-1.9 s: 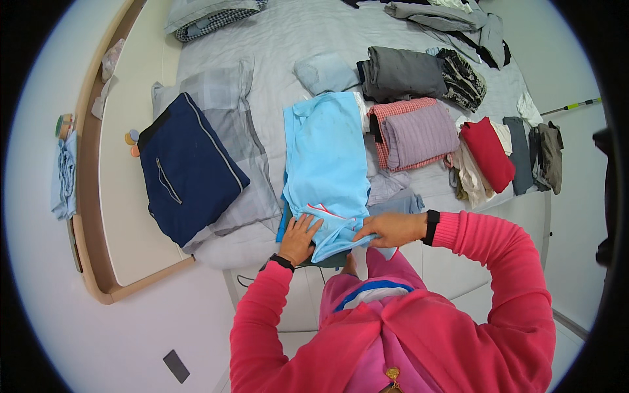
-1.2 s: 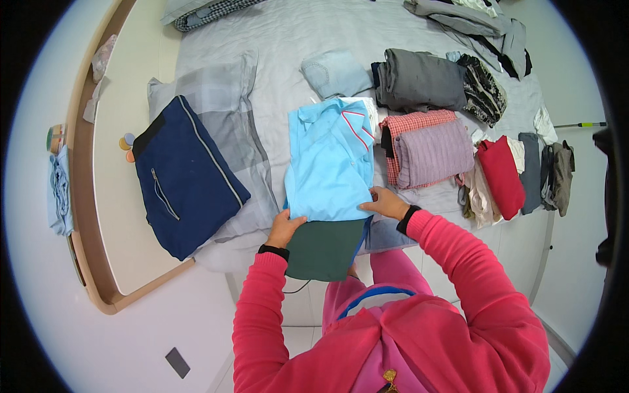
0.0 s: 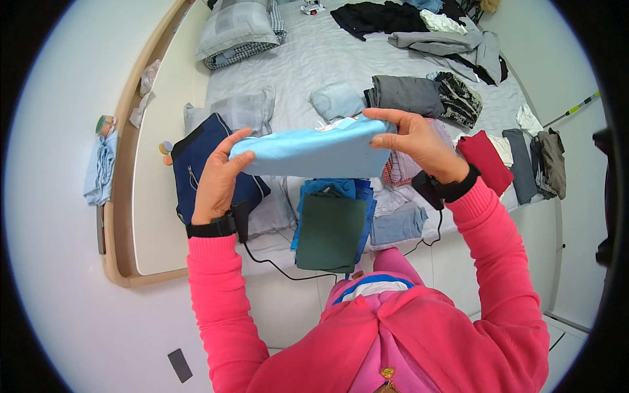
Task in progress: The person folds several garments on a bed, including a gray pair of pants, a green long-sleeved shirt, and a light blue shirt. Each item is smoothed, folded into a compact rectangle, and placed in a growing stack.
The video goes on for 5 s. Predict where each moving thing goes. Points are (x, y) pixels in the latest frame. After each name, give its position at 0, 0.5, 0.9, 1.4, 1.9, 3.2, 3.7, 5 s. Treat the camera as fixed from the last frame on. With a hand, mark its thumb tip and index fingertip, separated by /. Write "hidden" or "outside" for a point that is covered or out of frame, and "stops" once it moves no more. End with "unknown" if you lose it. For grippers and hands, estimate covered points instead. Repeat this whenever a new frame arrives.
light blue shirt: (314, 150) (314, 155) (335, 233) (339, 230) (336, 230) (339, 228) (340, 229) (346, 219)
left hand: (254, 153)/(250, 133) (228, 162)/(230, 150) (289, 279)/(295, 270) (304, 268)/(305, 261) (312, 257)/(313, 248) (309, 234)/(311, 230) (307, 217)/(308, 214) (317, 231)/(316, 230)
right hand: (375, 140)/(364, 117) (376, 126)/(374, 115) (383, 267)/(378, 261) (383, 256)/(383, 252) (347, 224)/(345, 223) (344, 195)/(346, 191) (372, 225)/(373, 213) (373, 214)/(374, 219)

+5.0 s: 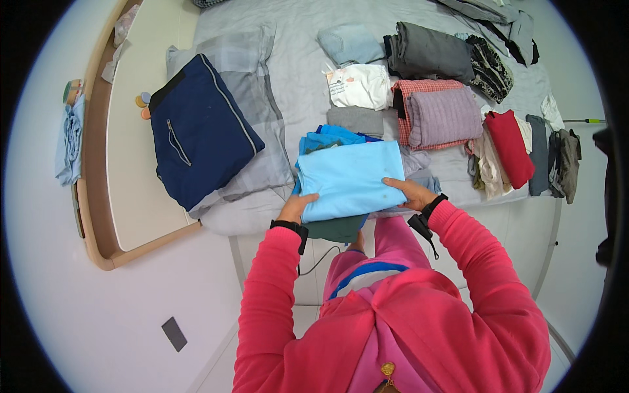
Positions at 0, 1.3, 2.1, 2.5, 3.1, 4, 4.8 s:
light blue shirt: (351, 180) (337, 188) stops
left hand: (317, 193)/(316, 190) (354, 229)/(355, 228) (519, 233)/(516, 234) (549, 238)/(546, 240) (572, 209)/(569, 209) (576, 188)/(575, 190) (525, 172)/(518, 172)
right hand: (384, 180)/(382, 183) (427, 209)/(426, 196) (531, 258)/(531, 247) (549, 269)/(548, 261) (573, 244)/(571, 239) (592, 200)/(590, 194) (585, 192)/(582, 188)

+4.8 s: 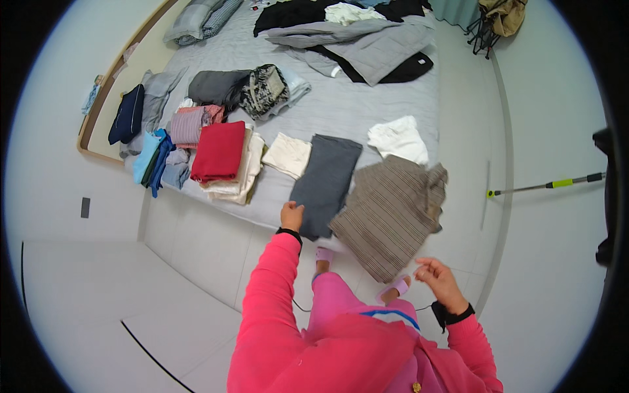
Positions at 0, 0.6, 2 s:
folded blue-gray pants: (324, 185) (327, 185) (183, 67)
left hand: (303, 205)/(295, 203) (327, 203)/(329, 204) (179, 78)/(188, 76)
right hand: (422, 273)/(419, 263) (347, 261)/(347, 253) (217, 45)/(224, 53)

